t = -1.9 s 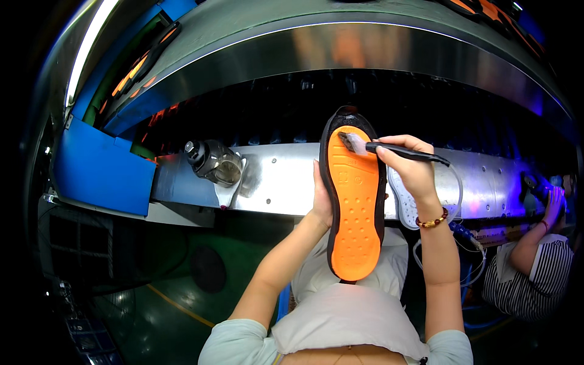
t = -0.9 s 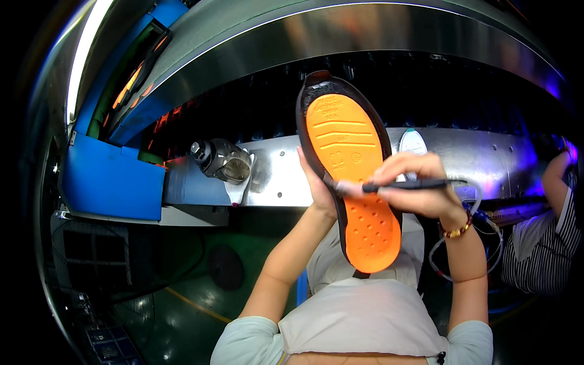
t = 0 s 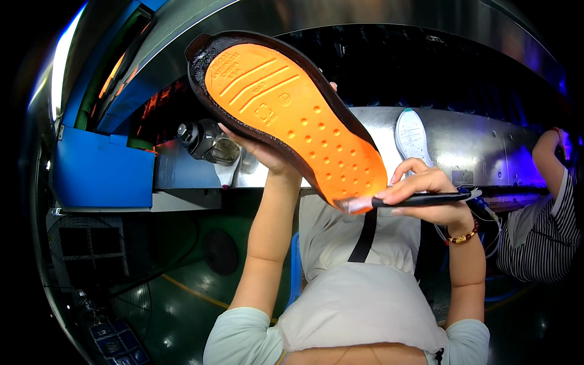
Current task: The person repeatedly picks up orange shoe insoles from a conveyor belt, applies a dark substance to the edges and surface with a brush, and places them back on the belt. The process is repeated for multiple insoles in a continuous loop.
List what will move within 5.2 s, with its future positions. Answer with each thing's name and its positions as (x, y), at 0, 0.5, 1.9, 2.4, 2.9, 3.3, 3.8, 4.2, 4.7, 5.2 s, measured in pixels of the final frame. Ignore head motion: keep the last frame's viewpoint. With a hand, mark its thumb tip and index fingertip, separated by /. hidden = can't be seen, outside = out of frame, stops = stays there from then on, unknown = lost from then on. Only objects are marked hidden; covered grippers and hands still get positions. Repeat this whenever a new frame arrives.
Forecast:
black-handled glue brush: (403, 201) (392, 201) (428, 193) (434, 183) (433, 166) (426, 153) (443, 158) (447, 165) (393, 104) (398, 162)
orange and black shoe sole: (292, 123) (349, 89) (355, 184) (346, 176) (300, 121) (147, 24) stops
orange and black shoe sole: hidden hidden hidden hidden outside outside outside (307, 95) (371, 164) (350, 163)
left hand: (220, 124)/(278, 66) (289, 145)/(333, 124) (311, 168)/(330, 171) (296, 173)/(323, 174) (247, 150)/(284, 135) outside outside (257, 132)/(315, 97) (324, 135)/(370, 125) (294, 140)/(344, 120)
right hand: (400, 213)/(393, 198) (392, 212)/(387, 197) (418, 207)/(411, 198) (422, 200)/(412, 184) (435, 169)/(432, 156) (432, 158)/(430, 148) (444, 164)/(445, 153) (452, 171)/(450, 153) (382, 108)/(380, 102) (390, 169)/(387, 159)

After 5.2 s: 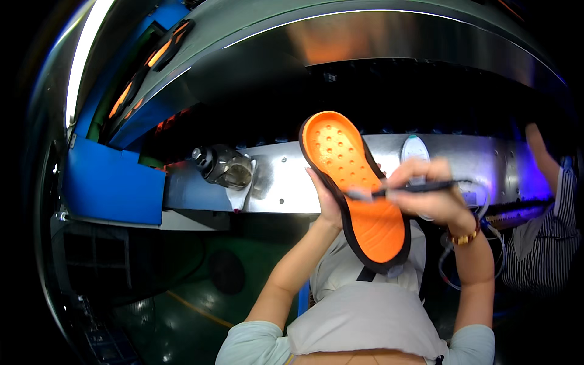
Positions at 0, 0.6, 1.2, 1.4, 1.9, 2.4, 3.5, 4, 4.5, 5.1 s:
black-handled glue brush: (400, 190) (400, 227) (414, 234) (416, 230) (400, 227) (405, 221) (433, 230) (434, 230) (390, 206) (416, 206)
orange and black shoe sole: (356, 192) (336, 177) (308, 154) (307, 146) (352, 123) (355, 119) (383, 208) (346, 190) (363, 180) (356, 181)
left hand: (303, 170)/(351, 151) (282, 165)/(331, 133) (241, 152)/(300, 106) (239, 142)/(293, 101) (291, 175)/(335, 144) (292, 156)/(323, 131) (337, 190)/(355, 199) (295, 166)/(336, 156) (317, 161)/(361, 149) (302, 163)/(351, 143)
right hand: (392, 197)/(390, 188) (390, 225)/(386, 216) (409, 243)/(407, 232) (408, 239)/(405, 230) (401, 229)/(401, 217) (399, 225)/(396, 215) (426, 239)/(420, 235) (425, 236)/(421, 223) (381, 199)/(379, 192) (401, 209)/(396, 197)

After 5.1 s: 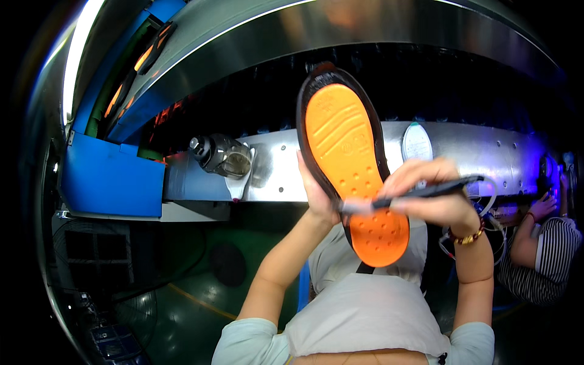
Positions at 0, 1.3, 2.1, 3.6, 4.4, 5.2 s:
black-handled glue brush: (411, 194) (407, 221) (427, 218) (439, 181) (445, 174) (412, 164)
orange and black shoe sole: (351, 169) (346, 115) (375, 201) (325, 145) (160, 34) (160, 34)
orange and black shoe sole: hidden hidden hidden outside outside (353, 165)
left hand: (297, 151)/(347, 130) (288, 166)/(326, 143) (348, 176)/(358, 193) (265, 165)/(296, 153) outside (304, 146)/(351, 131)
right hand: (395, 198)/(390, 185) (401, 238)/(393, 224) (421, 233)/(411, 227) (445, 184)/(439, 171) (447, 180)/(448, 168) (416, 169)/(411, 155)

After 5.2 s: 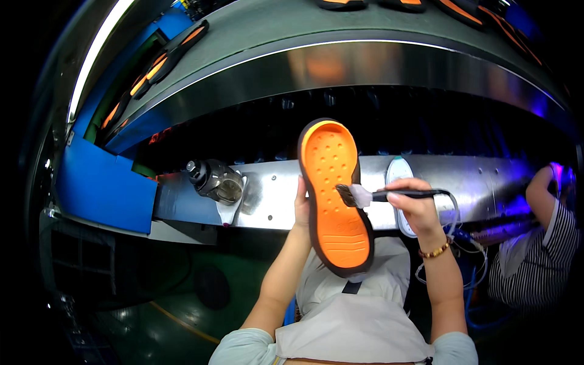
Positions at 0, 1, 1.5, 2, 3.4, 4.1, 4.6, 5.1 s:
black-handled glue brush: (388, 195) (373, 193) (394, 216) (395, 250) (386, 226) (382, 262) (399, 254) (411, 223)
orange and black shoe sole: (335, 197) (356, 211) (329, 192) (309, 174) (331, 150) (355, 162) (368, 233) (352, 225)
left hand: (291, 178)/(334, 166) (303, 188)/(341, 169) (272, 180)/(310, 154) (247, 166)/(288, 138) (279, 184)/(309, 163) (294, 169)/(326, 157) (341, 209)/(356, 221) (305, 206)/(327, 210)
right hand: (392, 199)/(388, 188) (365, 200)/(358, 189) (378, 230)/(371, 218) (388, 258)/(381, 249) (378, 240)/(373, 227) (367, 271)/(360, 262) (392, 266)/(383, 261) (404, 241)/(397, 233)

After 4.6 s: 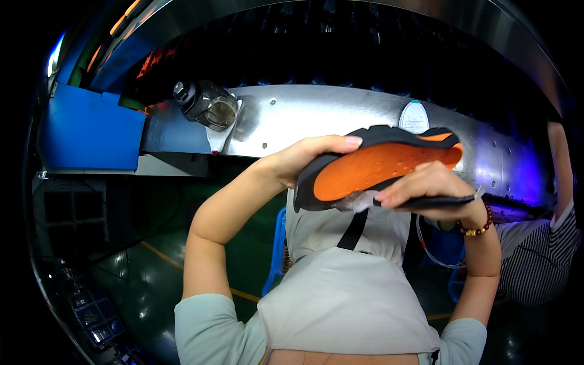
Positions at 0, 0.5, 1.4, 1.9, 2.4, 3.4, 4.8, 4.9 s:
black-handled glue brush: (411, 201) (427, 169) (376, 159) (406, 168) (406, 167) (405, 183) (454, 183) (454, 179)
orange and black shoe sole: (379, 170) (360, 158) (348, 132) (359, 138) (306, 96) (391, 86) (356, 165) (354, 164)
left hand: (352, 136)/(365, 155) (308, 129)/(332, 138) (297, 104)/(353, 98) (301, 102)/(364, 95) (240, 100)/(316, 52) (317, 111)/(359, 111) (287, 148)/(313, 157) (290, 148)/(313, 155)
right hand: (401, 213)/(393, 206) (417, 187)/(412, 177) (366, 151)/(367, 144) (387, 174)/(382, 162) (391, 183)/(389, 167) (396, 208)/(394, 193) (442, 196)/(436, 184) (443, 188)/(437, 177)

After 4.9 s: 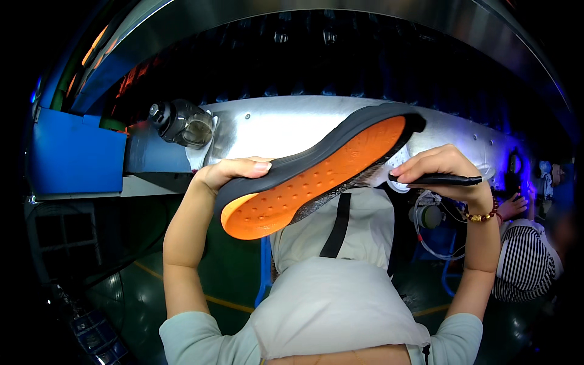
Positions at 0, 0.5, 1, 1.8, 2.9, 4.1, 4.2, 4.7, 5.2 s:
black-handled glue brush: (424, 178) (396, 108) (398, 140) (420, 138) (369, 206) (389, 205) (396, 210) (392, 176) (364, 214)
orange and black shoe sole: (321, 173) (330, 143) outside outside stops
orange and black shoe sole: hidden outside outside outside (302, 139) (280, 110) (278, 112) (312, 87) (318, 84)
left hand: (258, 164)/(282, 168) (290, 149)/(322, 148) (125, 14)/outside (193, 29)/(206, 15) (254, 119)/(306, 105) (203, 105)/(266, 60) (199, 104)/(261, 60) (211, 114)/(295, 65) (255, 137)/(292, 103)
right hand: (413, 188)/(406, 178) (393, 119)/(391, 109) (413, 144)/(407, 135) (423, 146)/(425, 133) (355, 208)/(350, 199) (381, 214)/(376, 200) (390, 218)/(387, 202) (402, 183)/(400, 167) (368, 215)/(371, 201)

